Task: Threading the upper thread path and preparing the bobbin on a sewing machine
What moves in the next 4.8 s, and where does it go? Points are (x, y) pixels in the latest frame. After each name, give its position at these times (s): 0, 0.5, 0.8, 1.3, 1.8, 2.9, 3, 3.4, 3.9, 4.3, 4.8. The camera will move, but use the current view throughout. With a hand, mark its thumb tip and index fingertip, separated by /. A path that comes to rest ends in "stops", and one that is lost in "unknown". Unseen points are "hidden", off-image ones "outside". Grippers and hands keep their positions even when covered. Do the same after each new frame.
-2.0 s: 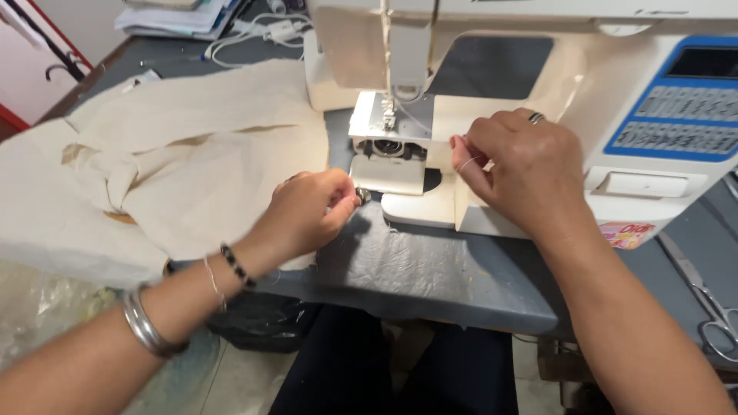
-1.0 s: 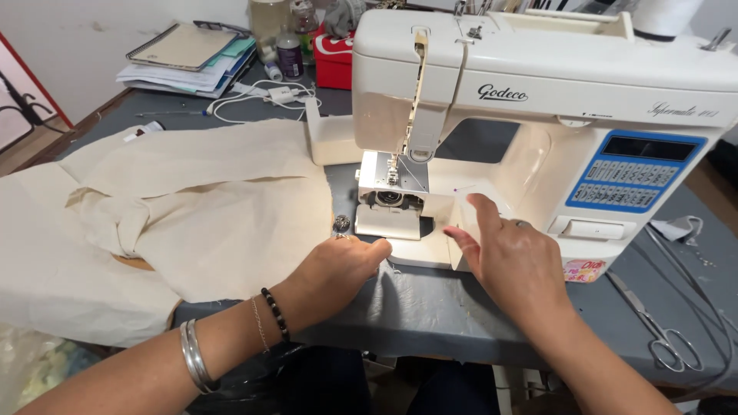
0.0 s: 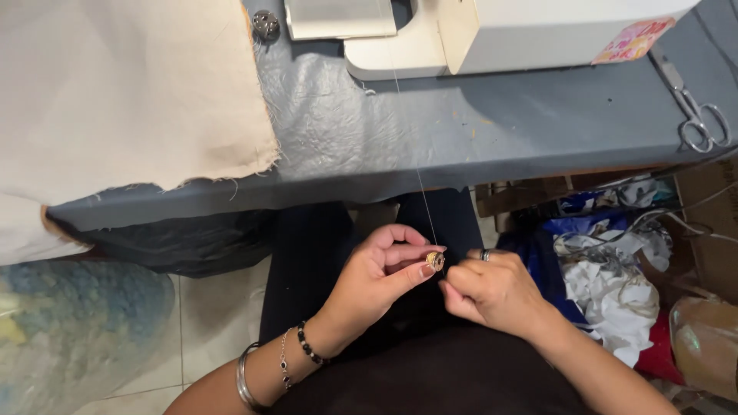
small metal bobbin: (435, 262) (436, 261) (435, 265) (434, 267) (430, 263) (502, 285) (585, 277) hidden hidden hidden hidden
white thread strand: (428, 213) (428, 214) (430, 213) (427, 211) (424, 210) (461, 183) (529, 140) hidden hidden hidden hidden
left hand: (430, 268)/(423, 247) (436, 276)/(416, 246) (432, 278)/(401, 256) (432, 278)/(402, 266) (429, 275)/(399, 265) (514, 322)/(517, 254) (558, 275)/(582, 232) outside unknown
right hand: (446, 277)/(471, 293) (438, 270)/(447, 266) (449, 247)/(449, 244) (442, 253)/(440, 247) (444, 281)/(448, 268) (492, 300)/(496, 260) (559, 292)/(562, 244) unknown

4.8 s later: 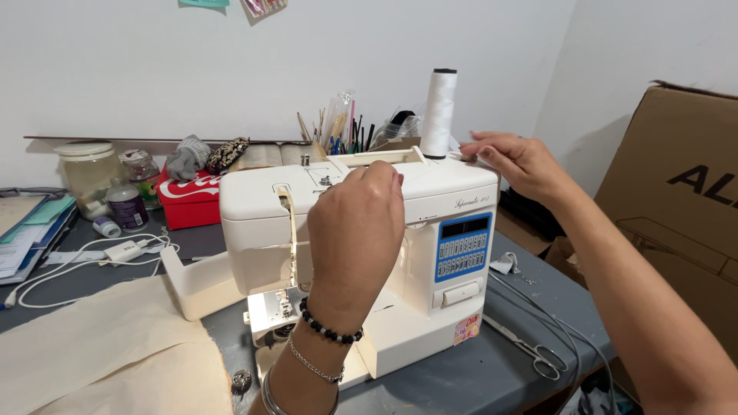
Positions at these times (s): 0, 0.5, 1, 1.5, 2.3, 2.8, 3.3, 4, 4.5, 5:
left hand: (390, 181)/(386, 190) (406, 175)/(406, 183) (453, 186)/(460, 192) (447, 196)/(451, 198) (438, 186)/(445, 187) (434, 184)/(442, 186) (440, 185)/(448, 189) stops
right hand: (478, 149)/(465, 150) (476, 159)/(463, 147) (467, 156)/(467, 145) (502, 140)/(479, 145) (492, 206)/(486, 170) (488, 157)/(479, 150) (481, 139)/(478, 149) (496, 148)/(482, 155) (498, 142)/(478, 152) (489, 141)/(470, 149)

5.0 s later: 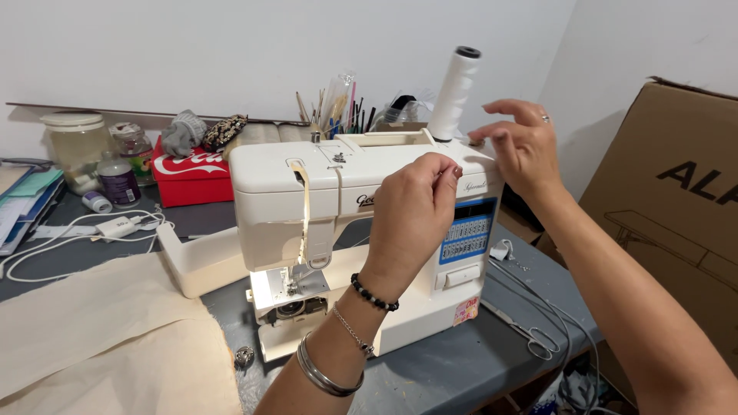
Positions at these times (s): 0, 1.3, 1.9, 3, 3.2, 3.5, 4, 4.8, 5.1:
left hand: (451, 169)/(456, 171) (454, 172)/(460, 175) (454, 171)/(460, 176) (460, 179)/(463, 186) stops
right hand: (494, 128)/(473, 135) (515, 139)/(483, 140) (501, 126)/(473, 135) (524, 138)/(491, 144) (500, 124)/(474, 134) (508, 136)/(478, 140) (493, 130)/(471, 132) (497, 132)/(475, 134) (517, 133)/(489, 140)

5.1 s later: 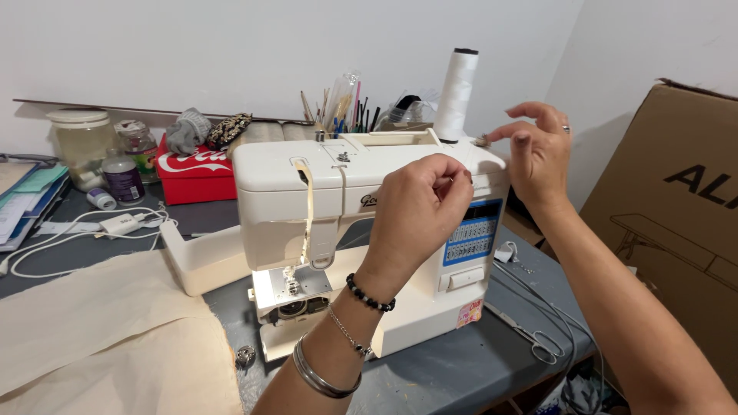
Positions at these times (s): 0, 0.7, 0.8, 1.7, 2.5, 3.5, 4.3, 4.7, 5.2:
small metal bobbin: (483, 141) (483, 141) (484, 141) hidden hidden (482, 139) (477, 140) (557, 21) (685, 41)
left hand: (460, 175)/(465, 184) (458, 176)/(467, 179) (463, 178)/(470, 181) (466, 226)/(462, 222) (478, 210)/(454, 196) (460, 193)/(435, 188) (411, 142)/(392, 132) (425, 160)/(427, 143) (442, 231)/(431, 248)
right hand: (520, 132)/(491, 138) (504, 120)/(483, 131) (503, 132)/(488, 135) (474, 139)/(478, 133) (467, 132)/(480, 142) (495, 139)/(484, 137) (479, 138)/(471, 136) (561, 17)/(546, 19) (681, 53)/(690, 19)

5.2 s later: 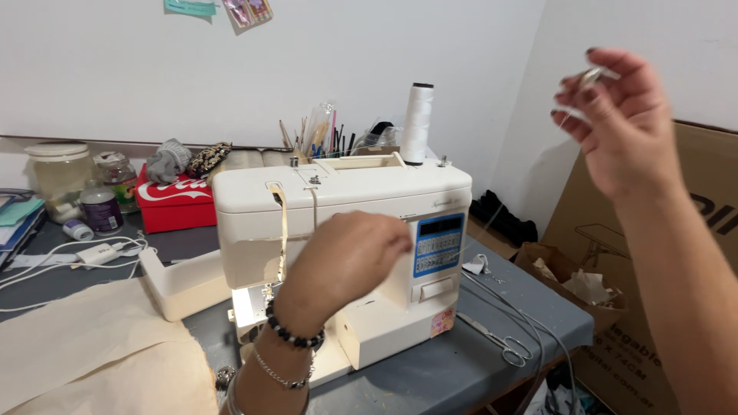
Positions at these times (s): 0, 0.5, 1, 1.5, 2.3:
small metal bobbin: (589, 78) (503, 140) (463, 135) (449, 142) (472, 240)
left hand: (406, 243)/(399, 259) (261, 126)/(291, 137) (273, 137)/(301, 142) (319, 153)/(340, 168) (470, 242)/(475, 231)
right hand: (588, 88)/(591, 62) (501, 151)/(500, 126) (467, 136)/(458, 132) (453, 145)/(447, 142) (463, 264)/(481, 241)

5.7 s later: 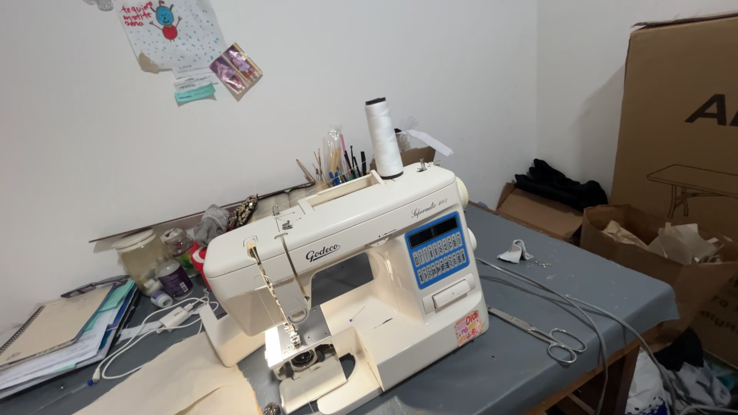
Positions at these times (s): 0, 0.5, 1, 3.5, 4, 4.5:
small metal bobbin: hidden hidden (443, 368) (421, 272) (429, 283) (452, 261)
white thread strand: hidden hidden outside hidden hidden (453, 290)

